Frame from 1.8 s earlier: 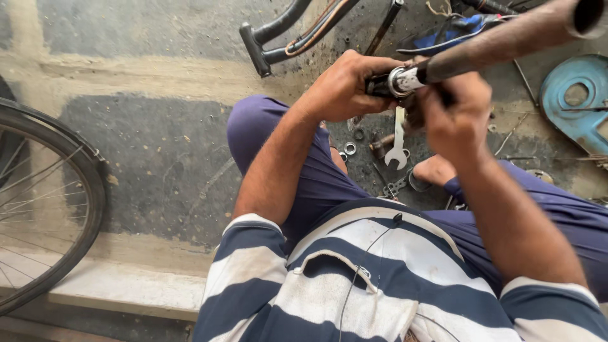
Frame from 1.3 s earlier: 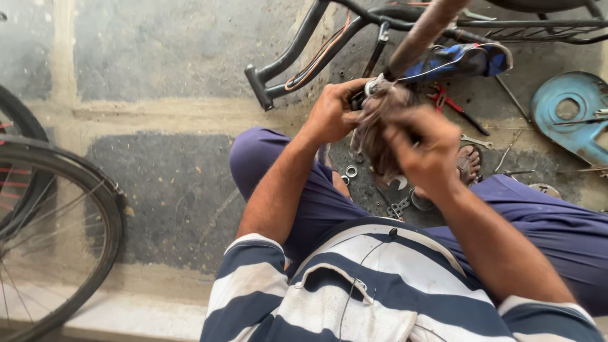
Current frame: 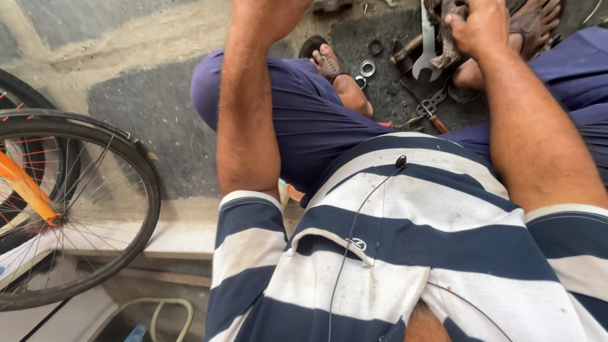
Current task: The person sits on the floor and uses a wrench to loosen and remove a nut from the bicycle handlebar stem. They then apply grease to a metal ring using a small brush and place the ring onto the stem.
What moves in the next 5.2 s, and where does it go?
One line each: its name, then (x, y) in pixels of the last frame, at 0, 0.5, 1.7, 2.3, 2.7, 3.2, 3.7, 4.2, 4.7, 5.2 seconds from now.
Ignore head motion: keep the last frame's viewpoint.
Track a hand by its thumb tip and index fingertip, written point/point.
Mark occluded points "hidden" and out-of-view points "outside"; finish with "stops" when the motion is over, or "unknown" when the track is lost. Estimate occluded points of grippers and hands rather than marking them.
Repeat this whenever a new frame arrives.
bicycle fork with wrapped blades: outside outside outside outside outside outside outside outside stops
dirty brown rag: (450, 33) outside stops
silver threaded headset ring: (368, 68) (370, 57) hidden outside outside outside outside outside outside outside
right hand: (451, 16)/(461, 1) (383, 76)/(379, 72) outside (469, 4)/outside (454, 8)/outside unknown

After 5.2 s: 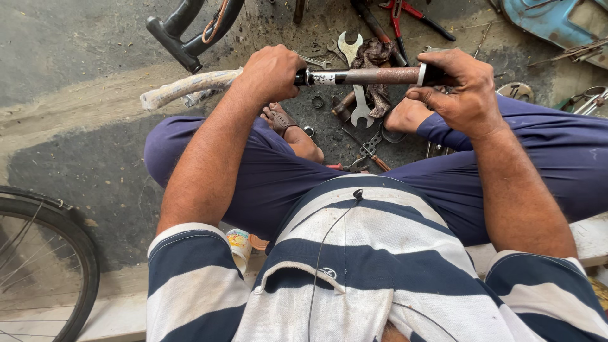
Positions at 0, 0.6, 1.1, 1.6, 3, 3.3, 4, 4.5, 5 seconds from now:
bicycle fork with wrapped blades: (307, 77) (302, 86) (297, 85) (295, 84) (308, 83) (306, 89) stops
silver threaded headset ring: (422, 75) (416, 82) (402, 84) (403, 89) (403, 99) (397, 105) stops
left hand: (290, 91)/(301, 74) (292, 101)/(302, 79) (298, 108)/(300, 82) (295, 109)/(298, 83) (299, 106)/(297, 89) (297, 110)/(295, 87) stops
right hand: (407, 92)/(421, 60) (404, 108)/(417, 64) (387, 108)/(404, 69) (389, 110)/(398, 72) (391, 113)/(405, 90) (392, 120)/(406, 77) (399, 109)/(408, 81) (401, 106)/(404, 82) (401, 102)/(400, 79)

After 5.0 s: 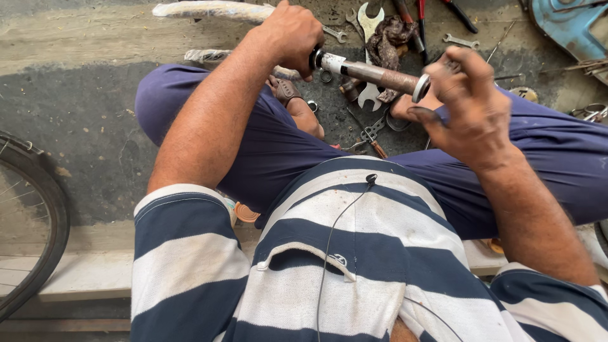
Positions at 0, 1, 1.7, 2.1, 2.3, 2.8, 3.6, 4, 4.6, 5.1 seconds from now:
silver threaded headset ring: (421, 88) (419, 92) (415, 91) (412, 86) (412, 90) (410, 90) (407, 94) (409, 92) (406, 96) (401, 97)
right hand: (426, 89)/(433, 64) (414, 99)/(436, 62) (413, 99)/(445, 53) (406, 105)/(434, 61) (401, 107)/(429, 64) (402, 103)/(424, 64) (404, 109)/(415, 76) (399, 108)/(423, 66) (392, 106)/(423, 60) (399, 104)/(420, 64)

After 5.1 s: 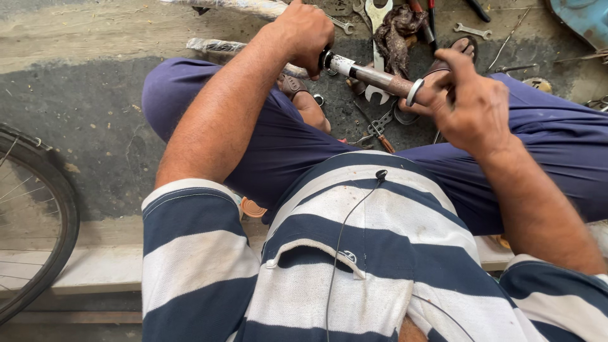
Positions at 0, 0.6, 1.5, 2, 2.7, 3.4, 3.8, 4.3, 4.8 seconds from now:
silver threaded headset ring: (414, 92) (411, 93) (405, 94) (405, 94) (398, 80) (403, 96) stops
right hand: (412, 99)/(435, 57) (406, 104)/(418, 82) (394, 105)/(420, 100) (396, 102)/(418, 100) (396, 102)/(383, 79) (397, 113)/(411, 88) (392, 110)/(419, 100) (389, 114)/(413, 92) (397, 108)/(415, 78)

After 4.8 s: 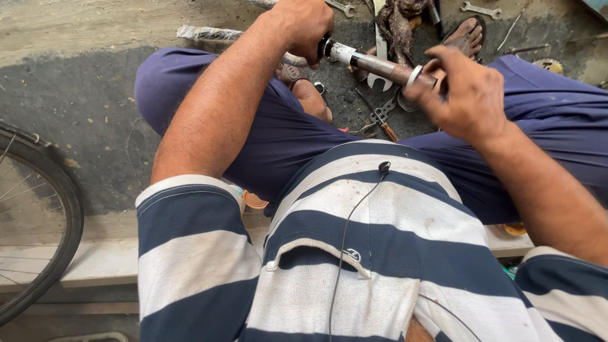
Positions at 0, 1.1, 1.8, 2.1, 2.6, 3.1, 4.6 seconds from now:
bicycle fork with wrapped blades: (328, 48) (330, 44) (331, 51) (329, 49) (330, 39) (328, 39) (315, 52)
silver threaded headset ring: (413, 78) (416, 78) (414, 84) (414, 83) (432, 55) (433, 60) (392, 71)
left hand: (311, 66)/(316, 42) (313, 66)/(320, 43) (313, 67)/(319, 46) (313, 67)/(319, 43) (328, 69)/(332, 29) (335, 73)/(334, 32) (305, 66)/(307, 39)
right hand: (409, 89)/(428, 54) (405, 87)/(425, 60) (414, 80)/(434, 48) (407, 87)/(429, 55) (419, 81)/(444, 40) (421, 84)/(446, 42) (395, 86)/(391, 52)

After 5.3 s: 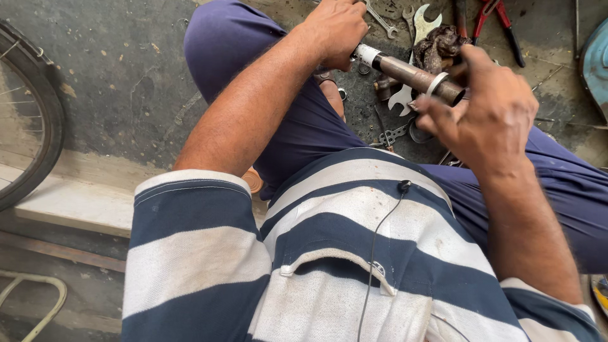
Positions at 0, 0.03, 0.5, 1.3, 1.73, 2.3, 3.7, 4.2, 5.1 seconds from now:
silver threaded headset ring: (436, 85) (435, 85) (437, 92) (446, 113) (449, 106) (436, 119) (439, 107) (449, 109) (459, 112)
left hand: (343, 68)/(354, 37) (343, 68)/(354, 38) (343, 71)/(352, 38) (345, 76)/(354, 47) (342, 68)/(350, 38) (340, 79)/(350, 50) (339, 76)/(350, 48) (344, 72)/(354, 44) (345, 73)/(356, 42)
right hand: (423, 112)/(448, 71) (424, 114)/(447, 75) (422, 112)/(442, 78) (436, 130)/(450, 96) (439, 128)/(445, 108) (425, 140)/(434, 107) (431, 132)/(436, 103) (440, 131)/(448, 104) (444, 132)/(464, 102)

